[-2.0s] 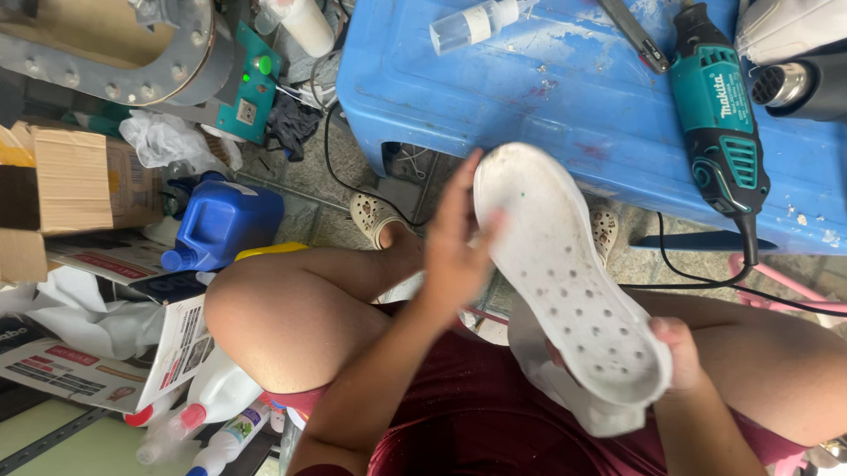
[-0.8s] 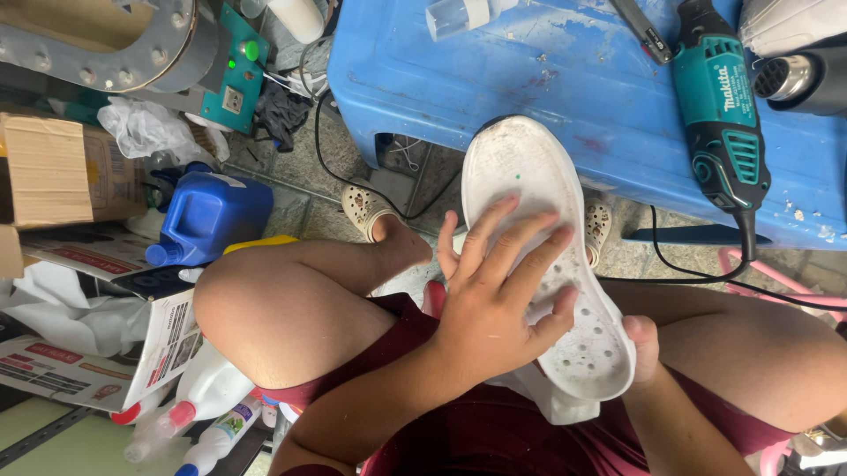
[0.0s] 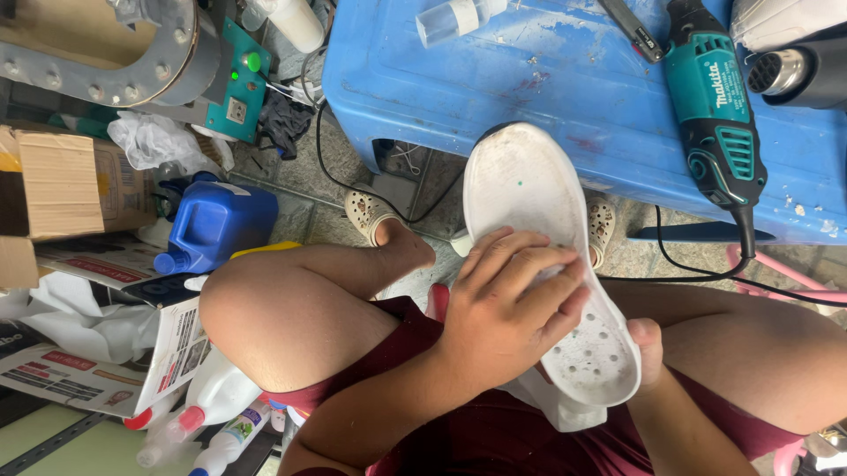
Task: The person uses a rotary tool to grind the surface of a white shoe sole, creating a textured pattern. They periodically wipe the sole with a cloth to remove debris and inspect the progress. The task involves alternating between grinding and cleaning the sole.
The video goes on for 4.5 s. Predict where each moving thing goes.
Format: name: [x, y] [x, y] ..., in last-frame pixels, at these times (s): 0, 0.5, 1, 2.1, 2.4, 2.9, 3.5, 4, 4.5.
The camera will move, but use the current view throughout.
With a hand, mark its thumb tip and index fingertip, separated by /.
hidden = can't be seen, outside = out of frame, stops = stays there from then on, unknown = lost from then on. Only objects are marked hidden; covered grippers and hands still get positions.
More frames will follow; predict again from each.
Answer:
white shoe sole with black tread: [547, 262] [551, 284] [563, 280] [456, 193] [332, 147] [348, 146] [641, 177] [510, 150] [483, 152]
white wiping cloth: [553, 401] [541, 397] [539, 390] [508, 219] [406, 172] [416, 150] [366, 116] stops
teal Makita rotary tool: [713, 106] [713, 106] [713, 106] [713, 106] [720, 90] [727, 100] [772, 120] outside [714, 158]
left hand: [578, 293]/[577, 268] [518, 259]/[495, 235] [509, 298]/[517, 219] [417, 153]/[474, 172] [261, 88]/[353, 102] [321, 78]/[374, 102] [637, 272]/[568, 117] [509, 74]/[545, 123] [491, 74]/[510, 114]
right hand: [634, 322]/[561, 291] [648, 328]/[534, 307] [656, 328]/[558, 308] [650, 134]/[699, 101] [680, 132]/[749, 49] [697, 123]/[707, 76] [736, 114]/[696, 100] [796, 140]/[830, 95] [641, 199]/[678, 117]

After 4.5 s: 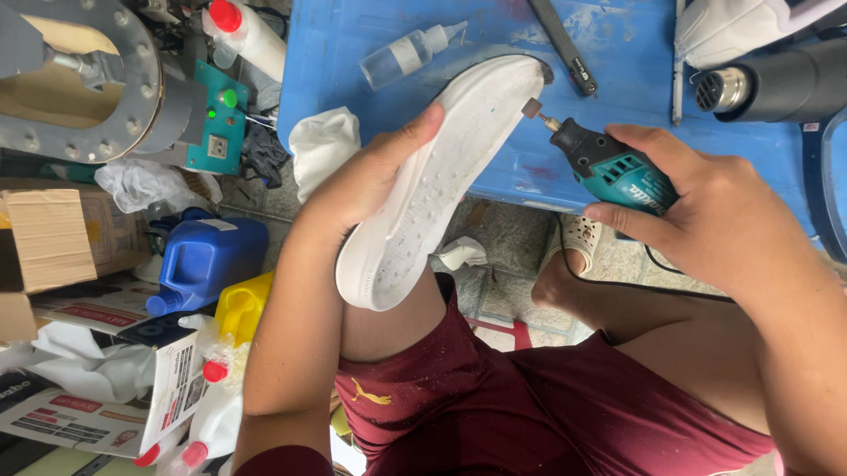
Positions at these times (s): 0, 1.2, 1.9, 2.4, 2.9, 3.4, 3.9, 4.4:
teal Makita rotary tool: [635, 185] [584, 205] [594, 197] [603, 182] [583, 208] [573, 220] [562, 238] [551, 250]
right hand: [592, 216]/[619, 133] [560, 240]/[561, 161] [567, 226]/[572, 144] [580, 209]/[590, 127] [565, 239]/[566, 158] [555, 252]/[555, 170] [546, 271]/[546, 189] [534, 283]/[535, 199]

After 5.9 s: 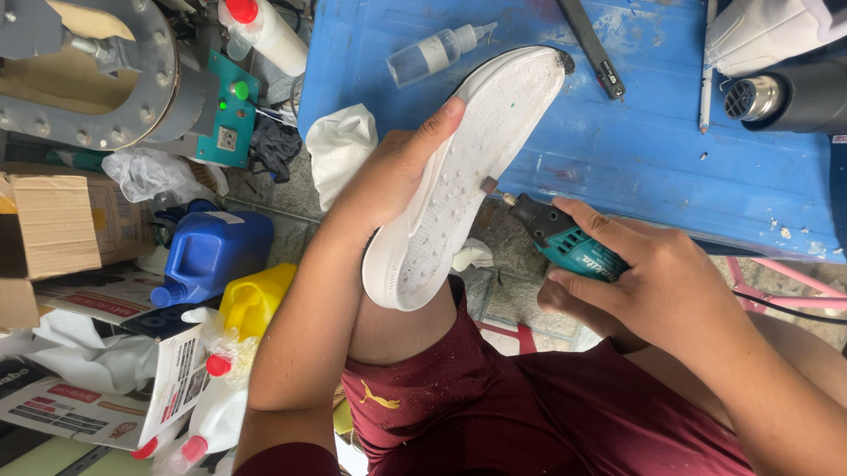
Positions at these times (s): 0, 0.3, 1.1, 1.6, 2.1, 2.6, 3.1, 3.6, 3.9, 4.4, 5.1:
right hand: [555, 284]/[562, 202] [561, 274]/[567, 194] [556, 276]/[561, 196] [543, 303]/[547, 206] [548, 287]/[554, 200] [548, 286]/[554, 198] [547, 300]/[549, 207] [552, 297]/[554, 210] [566, 270]/[566, 190] [555, 290]/[553, 208] [546, 293]/[544, 208]

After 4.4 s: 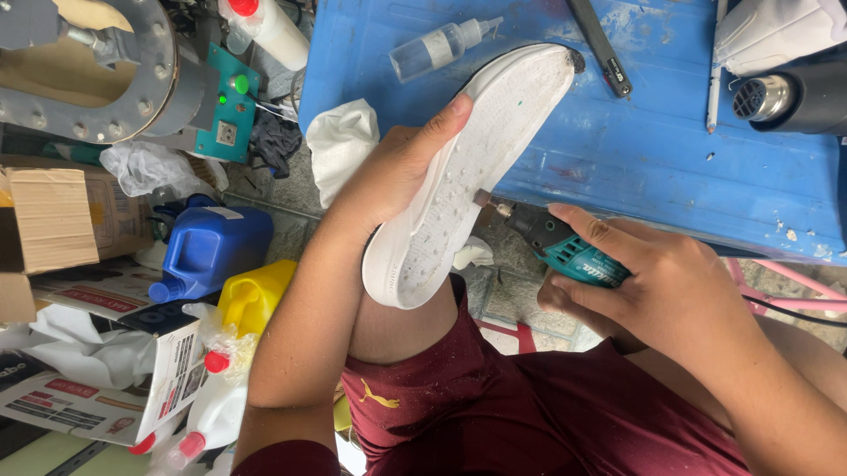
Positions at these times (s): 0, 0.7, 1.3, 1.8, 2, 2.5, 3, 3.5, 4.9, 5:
teal Makita rotary tool: [586, 260] [584, 262] [591, 256] [606, 231] [597, 245] [606, 220] [636, 185] [657, 181] [648, 192] [637, 203]
right hand: [559, 290]/[559, 208] [550, 294]/[549, 208] [561, 280]/[562, 204] [574, 259]/[576, 175] [567, 270]/[571, 190] [575, 249]/[583, 172] [608, 205]/[626, 125] [634, 199]/[649, 120] [617, 217]/[632, 135] [609, 233]/[615, 149]

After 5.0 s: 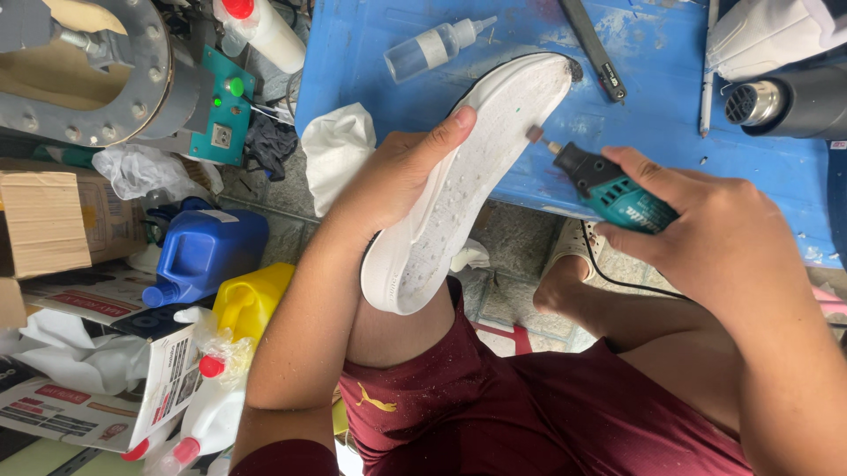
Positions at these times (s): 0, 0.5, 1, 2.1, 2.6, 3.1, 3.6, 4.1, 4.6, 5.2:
teal Makita rotary tool: [633, 205] [633, 202] [630, 203] [589, 253] [613, 221] [606, 231] [609, 226] [605, 229] [579, 270] [582, 261]
right hand: [605, 235]/[611, 151] [605, 232]/[611, 149] [598, 233]/[606, 151] [559, 285]/[561, 201] [585, 251]/[590, 168] [577, 269]/[581, 181] [574, 262]/[580, 178] [573, 265]/[577, 180] [547, 304]/[549, 225] [545, 291]/[549, 211]

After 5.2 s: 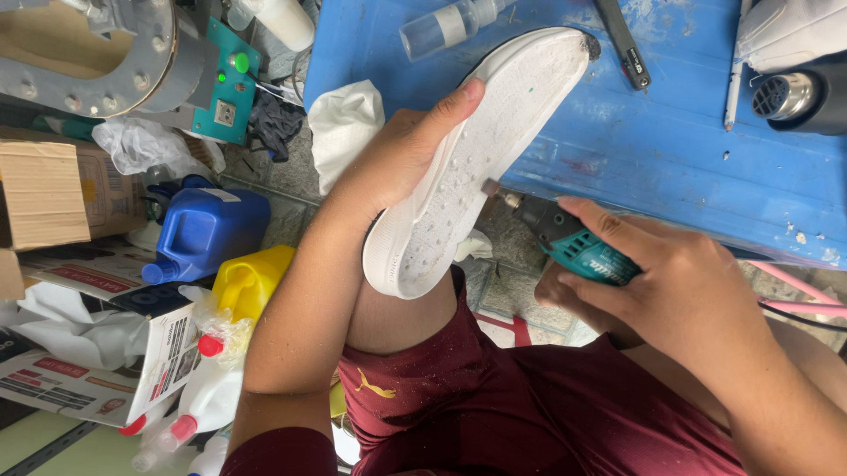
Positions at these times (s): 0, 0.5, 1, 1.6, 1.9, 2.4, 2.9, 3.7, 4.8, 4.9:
white shoe sole with black tread: [470, 160] [467, 161] [482, 139] [499, 117] [499, 117] [499, 117] [499, 117] [499, 117] [447, 270] [387, 283]
white wiping cloth: [344, 130] [344, 130] [344, 130] [344, 130] [344, 130] [350, 163] [327, 193] [339, 242] [400, 199] [447, 201]
teal Makita rotary tool: [597, 257] [572, 290] [705, 165] [680, 123] [690, 118] [709, 113] [705, 108] [695, 139] stops
left hand: [471, 91]/[490, 137] [466, 93]/[484, 143] [448, 66]/[465, 88] [557, 163]/[536, 98] [603, 266]/[592, 186] [379, 140]/[317, 84] [317, 154]/[288, 140] [342, 171]/[314, 166] [322, 161]/[355, 172] [316, 161]/[357, 169]
right hand: [557, 286]/[565, 204] [563, 324]/[537, 237] [673, 197]/[679, 141] [701, 88]/[671, 86] [712, 100]/[677, 85] [654, 120]/[747, 42] [649, 118]/[739, 38] [533, 177]/[562, 202] [446, 333]/[490, 273] [438, 348]/[435, 293]

